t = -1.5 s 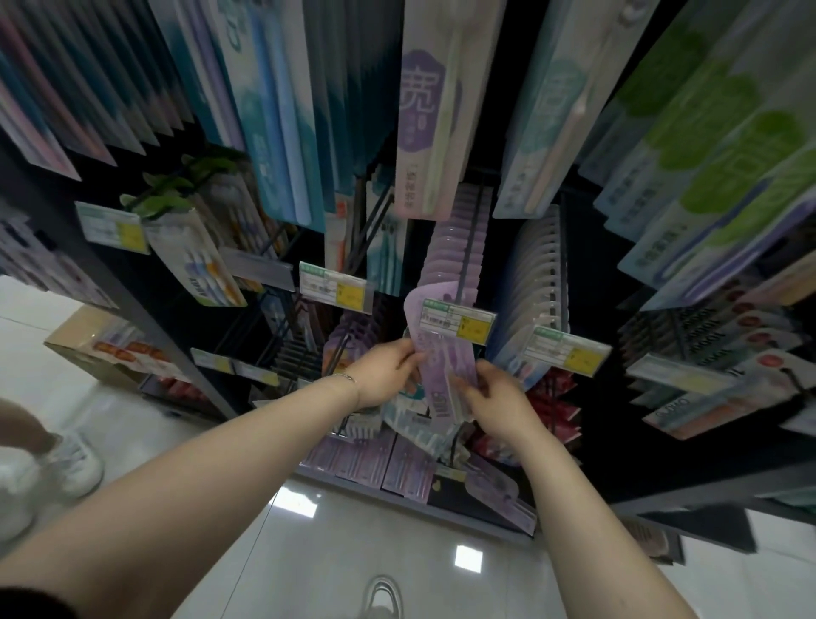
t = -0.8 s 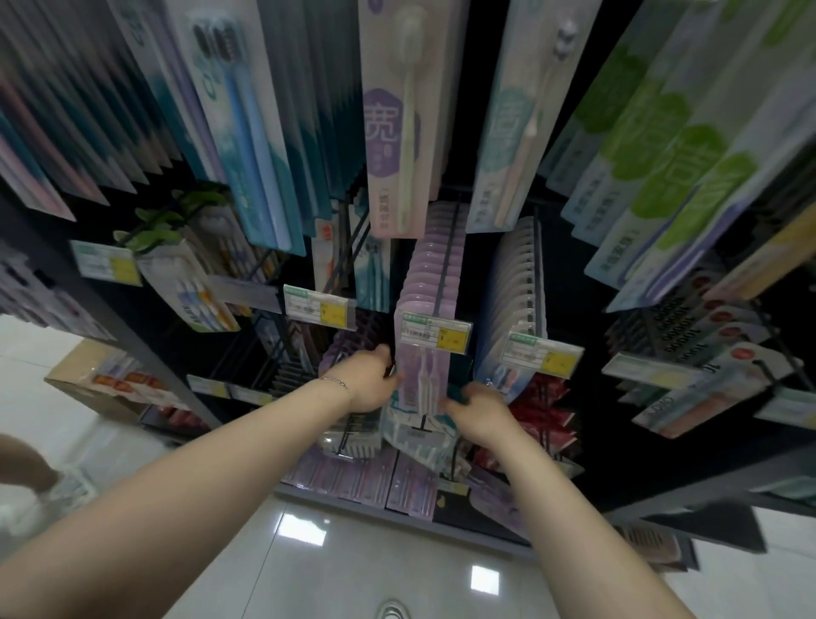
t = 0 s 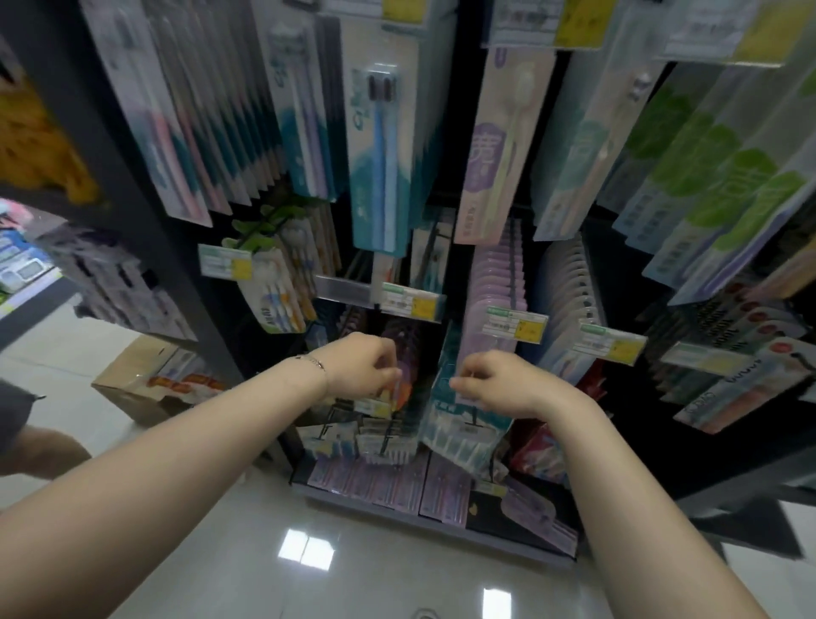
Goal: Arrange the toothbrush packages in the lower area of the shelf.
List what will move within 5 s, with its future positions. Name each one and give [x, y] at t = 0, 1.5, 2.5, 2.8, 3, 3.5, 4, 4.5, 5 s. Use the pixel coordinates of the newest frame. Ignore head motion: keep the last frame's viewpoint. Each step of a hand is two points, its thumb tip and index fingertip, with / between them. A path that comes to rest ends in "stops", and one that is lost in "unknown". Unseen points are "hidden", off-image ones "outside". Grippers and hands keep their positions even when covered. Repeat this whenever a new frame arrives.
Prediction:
left hand: [404, 366]/[393, 369] [249, 298]/[243, 272] [223, 304]/[225, 310] [205, 288]/[196, 300] [223, 220]/[227, 231] [350, 157]/[343, 163] [455, 169]/[445, 170] [573, 184]/[556, 182] [754, 221]/[702, 220]
right hand: [446, 374]/[458, 387] [269, 312]/[291, 285] [250, 312]/[282, 308] [253, 284]/[279, 295] [278, 225]/[305, 233] [429, 157]/[451, 167] [519, 156]/[536, 162] [647, 163]/[657, 170] outside

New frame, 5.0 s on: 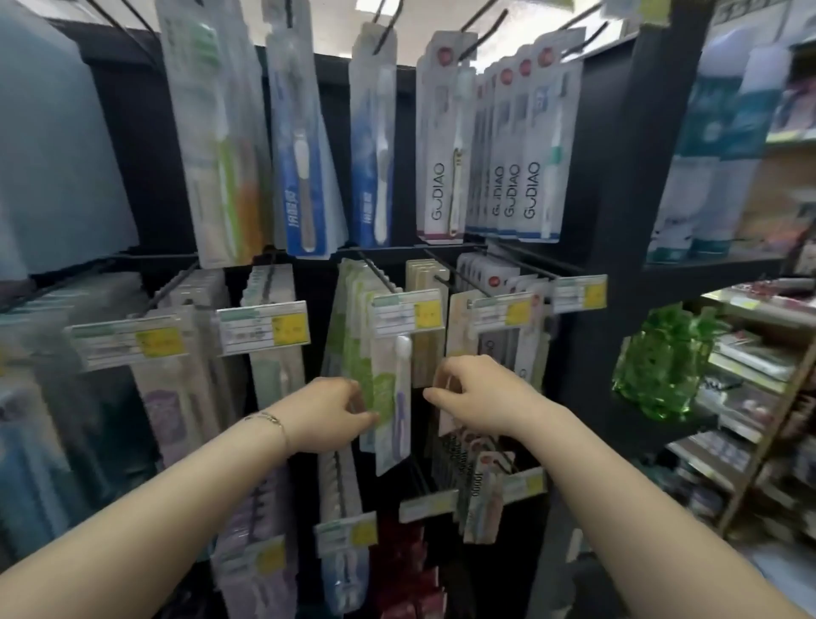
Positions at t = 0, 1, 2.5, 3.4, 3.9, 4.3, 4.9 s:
teal Cnice packs with two blue toothbrushes: [25, 459] [25, 459] [25, 459] [31, 453] [61, 429] [35, 454] [19, 458]
left hand: [383, 409]/[364, 411] [358, 432]/[334, 442] outside outside [21, 394]/[16, 352] [7, 407]/outside [98, 442]/[111, 405]
right hand: [421, 384]/[439, 391] [457, 382]/[468, 388] outside [13, 434]/[99, 365] [7, 415]/[93, 356] [7, 425]/[96, 359] [144, 417]/[181, 365]

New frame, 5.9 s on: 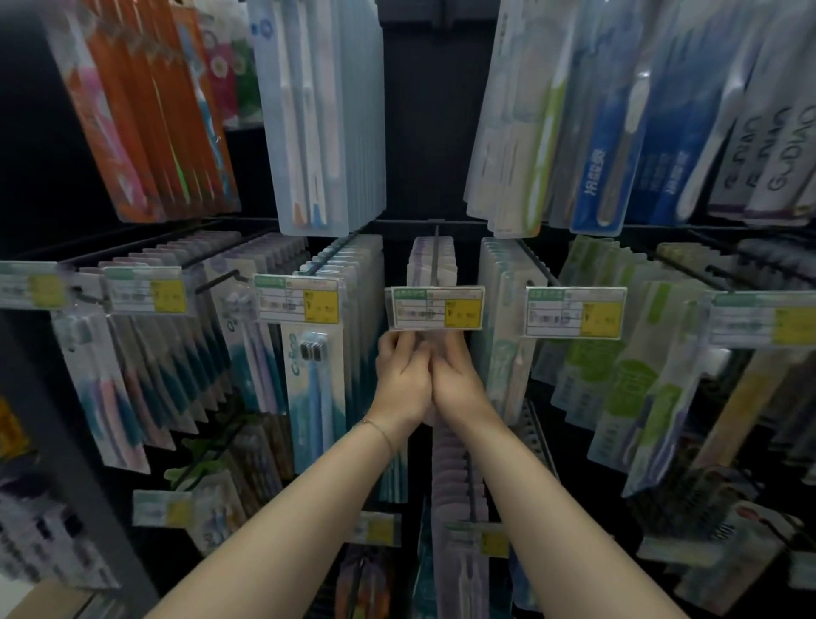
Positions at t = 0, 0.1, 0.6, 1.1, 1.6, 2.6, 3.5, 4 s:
pale toothbrush packs with mint label: [509, 357] [509, 357] [509, 357] [512, 350] [504, 337] [503, 344] stops
toothbrush packs with lime green label: [660, 402] [660, 402] [660, 402] [660, 402] [660, 402] [660, 402] [656, 372] [658, 391]
left hand: [420, 344]/[424, 327] [421, 342]/[419, 328] [465, 361]/[478, 350] [512, 357]/[493, 326] [510, 338]/[498, 322] [596, 399]/[578, 360] [676, 442]/[629, 353] [659, 420]/[624, 362]
right hand: [422, 337]/[423, 300] [426, 333]/[437, 297] [498, 372]/[486, 348] [519, 366]/[543, 337] [515, 344]/[521, 328] [631, 408]/[631, 376] [662, 405]/[681, 348] [707, 400]/[694, 360]

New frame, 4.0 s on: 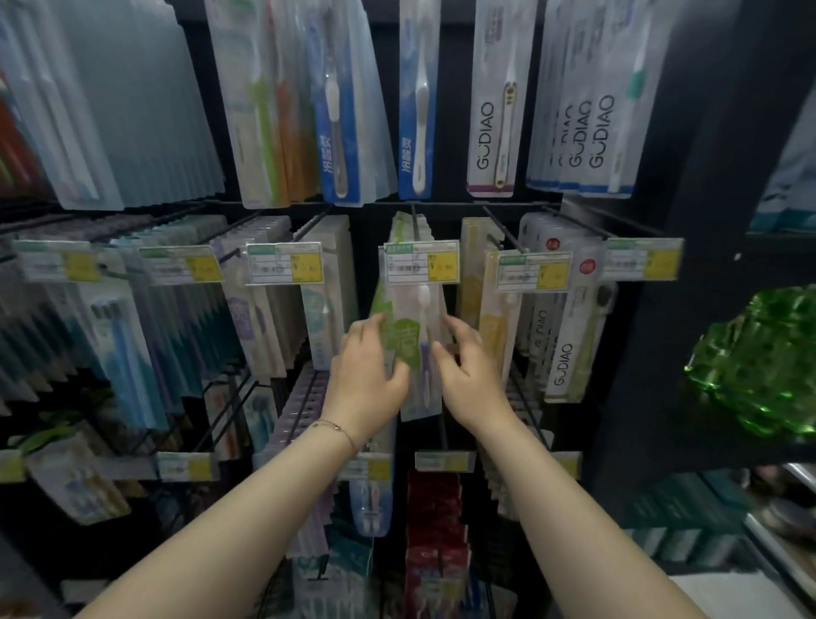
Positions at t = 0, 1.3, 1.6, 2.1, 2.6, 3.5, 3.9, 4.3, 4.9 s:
yellow toothbrush packs: [496, 325] [482, 295] [476, 281] [481, 294] stops
white GuDiao toothbrush packs: [574, 332] [574, 332] [574, 332] [574, 332] [585, 314] [566, 324] stops
left hand: [403, 355]/[386, 312] [496, 329]/[489, 292] [490, 310]/[489, 296] [526, 332]/[525, 305] [574, 360]/[580, 286] [547, 349]/[551, 295] [510, 409]/[512, 395] [503, 506]/[502, 498] [519, 498]/[505, 433]
right hand: [435, 336]/[441, 308] [490, 316]/[489, 293] [483, 303]/[474, 290] [558, 327]/[547, 319] [578, 355]/[610, 299] [567, 350]/[584, 307] [544, 406]/[540, 389] [512, 498]/[510, 492] [522, 500]/[533, 453]

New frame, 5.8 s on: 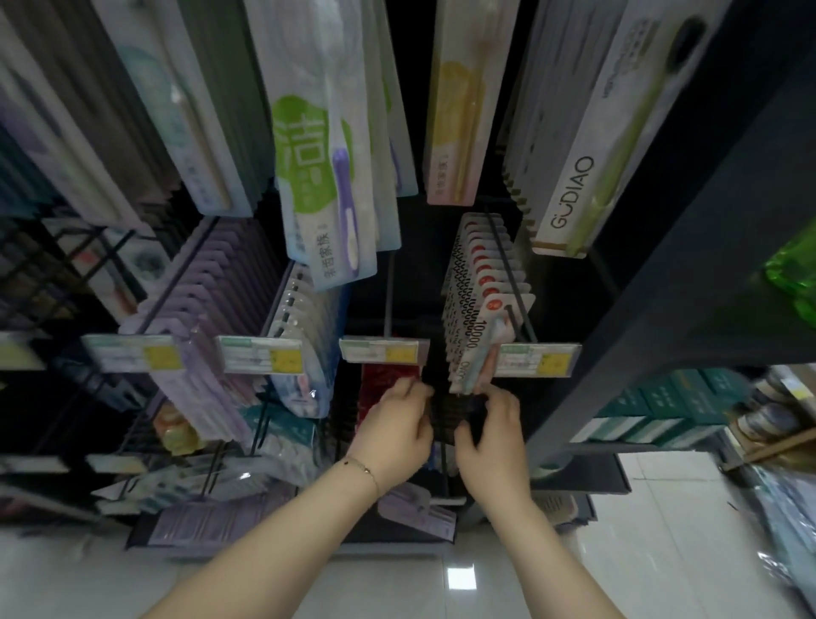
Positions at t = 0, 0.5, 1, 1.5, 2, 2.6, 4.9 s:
left hand: [429, 418]/[437, 390] [273, 442]/[274, 415] [179, 431]/[133, 357] [185, 419]/[157, 338] [161, 438]/[149, 365] [18, 468]/[32, 443] outside
right hand: [463, 419]/[476, 382] [319, 446]/[317, 407] [181, 431]/[206, 359] [182, 423]/[206, 353] [191, 430]/[215, 369] [65, 467]/[86, 453] outside

